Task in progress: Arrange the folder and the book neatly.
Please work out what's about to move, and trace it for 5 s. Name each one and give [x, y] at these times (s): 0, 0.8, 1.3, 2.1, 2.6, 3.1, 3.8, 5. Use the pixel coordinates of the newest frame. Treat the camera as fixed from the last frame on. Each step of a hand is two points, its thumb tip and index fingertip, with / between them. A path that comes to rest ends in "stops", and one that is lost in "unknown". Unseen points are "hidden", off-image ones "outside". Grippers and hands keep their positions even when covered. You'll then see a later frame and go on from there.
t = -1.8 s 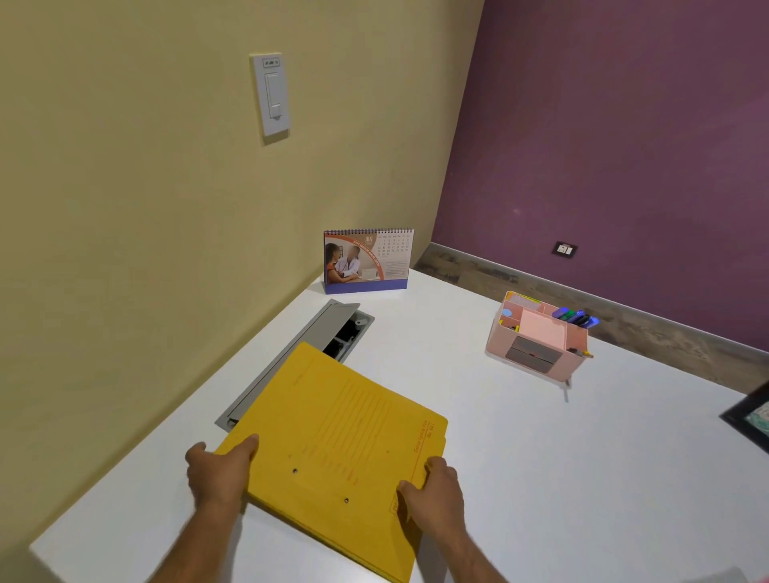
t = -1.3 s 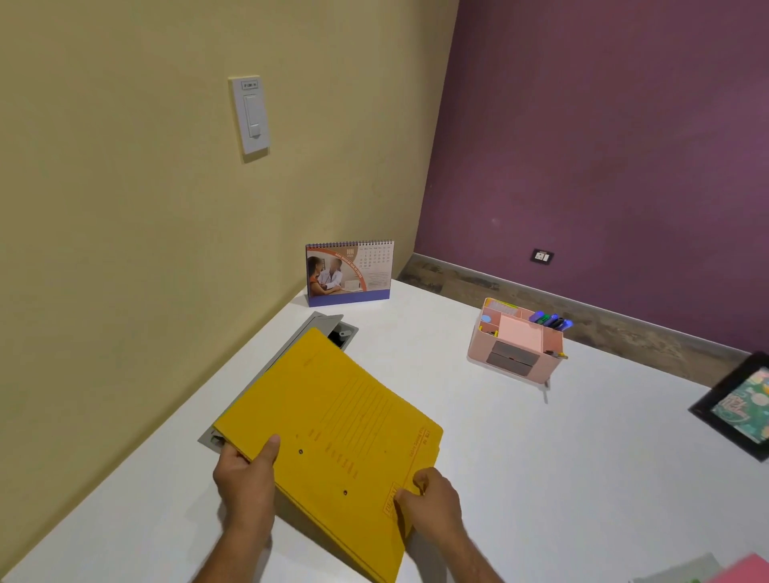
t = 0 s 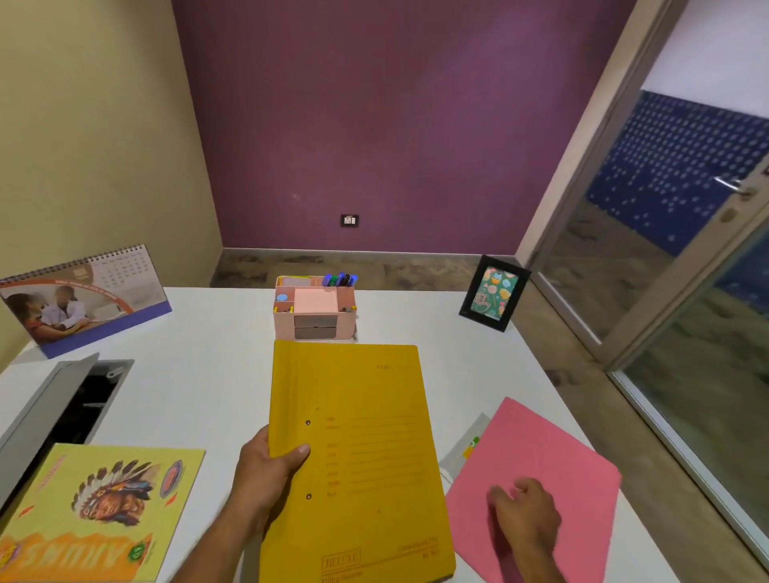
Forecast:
yellow folder: [354, 457] [376, 470] [385, 452] [370, 431] [384, 428] [383, 424] [442, 353] [420, 335]
pink folder: [535, 495] [539, 504] [514, 426] [377, 428] [377, 429] [379, 430] [441, 353] [419, 334]
left hand: [306, 445]/[298, 422] [329, 452]/[319, 430] [338, 428]/[312, 381] [333, 435]/[301, 378] [299, 460]/[295, 425] [290, 484]/[295, 453] [396, 368]/[389, 356] [391, 344]/[371, 342]
right hand: [496, 495]/[520, 494] [563, 557]/[583, 561] [542, 461]/[532, 436] [383, 471]/[408, 419] [431, 461]/[435, 439] [421, 475]/[421, 457] [487, 387]/[489, 374] [457, 349]/[473, 341]

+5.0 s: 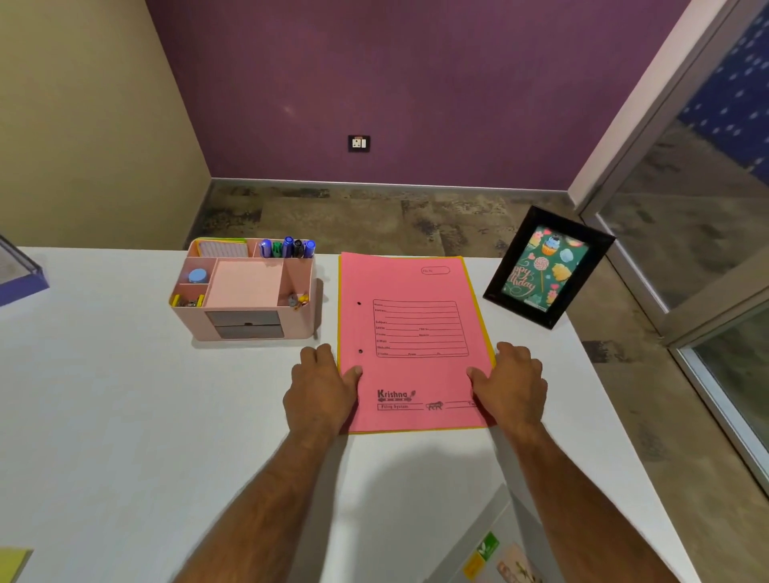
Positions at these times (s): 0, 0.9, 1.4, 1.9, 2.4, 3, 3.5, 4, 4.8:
yellow notebook with headdress portrait: [11, 565] [11, 565] [11, 565] [11, 565] [11, 565] [5, 543] [74, 509] [177, 516] [187, 517]
grey notebook with motorbike picture: [499, 555] outside outside [432, 539] [278, 562] [233, 538] [274, 543] [282, 550] [315, 557]
left hand: [359, 362]/[330, 354] outside/[407, 572] outside outside outside outside outside outside outside
right hand: [472, 366]/[500, 351] outside/[570, 560] outside outside outside outside outside outside outside

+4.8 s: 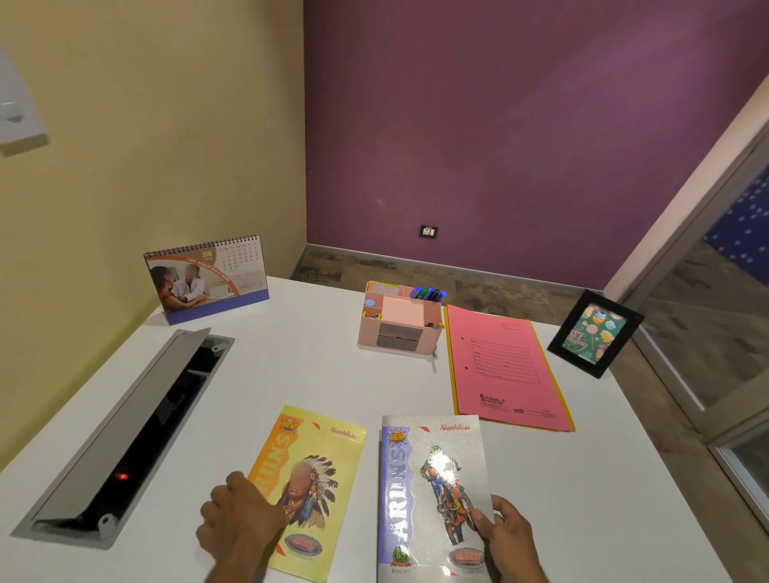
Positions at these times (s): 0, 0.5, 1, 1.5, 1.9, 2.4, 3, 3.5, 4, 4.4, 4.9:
yellow notebook with headdress portrait: [302, 489] [311, 479] [347, 454] [380, 468] [389, 472] [391, 485] [390, 482] [353, 409] [318, 325] [311, 339] [311, 345]
grey notebook with motorbike picture: [434, 500] [445, 508] [445, 487] [440, 488] [392, 446] [395, 455] [396, 434] hidden hidden hidden hidden
left hand: [292, 513]/[241, 495] [295, 503]/[275, 483] [333, 483]/[318, 450] [355, 493]/[341, 460] [352, 488]/[348, 455] [335, 501]/[355, 457] [326, 493]/[328, 463] [291, 455]/[304, 431] [253, 351]/[265, 335] [253, 347]/[265, 338] [257, 345]/[259, 341]
right hand: [472, 520]/[474, 507] [479, 534]/[482, 517] [470, 514]/[474, 499] [431, 487]/[430, 484] [416, 488]/[421, 471] [414, 511]/[419, 480] [419, 492]/[421, 476] [387, 453]/[380, 438] [336, 357]/[333, 354] [328, 354]/[325, 354] [326, 353]/[333, 354]

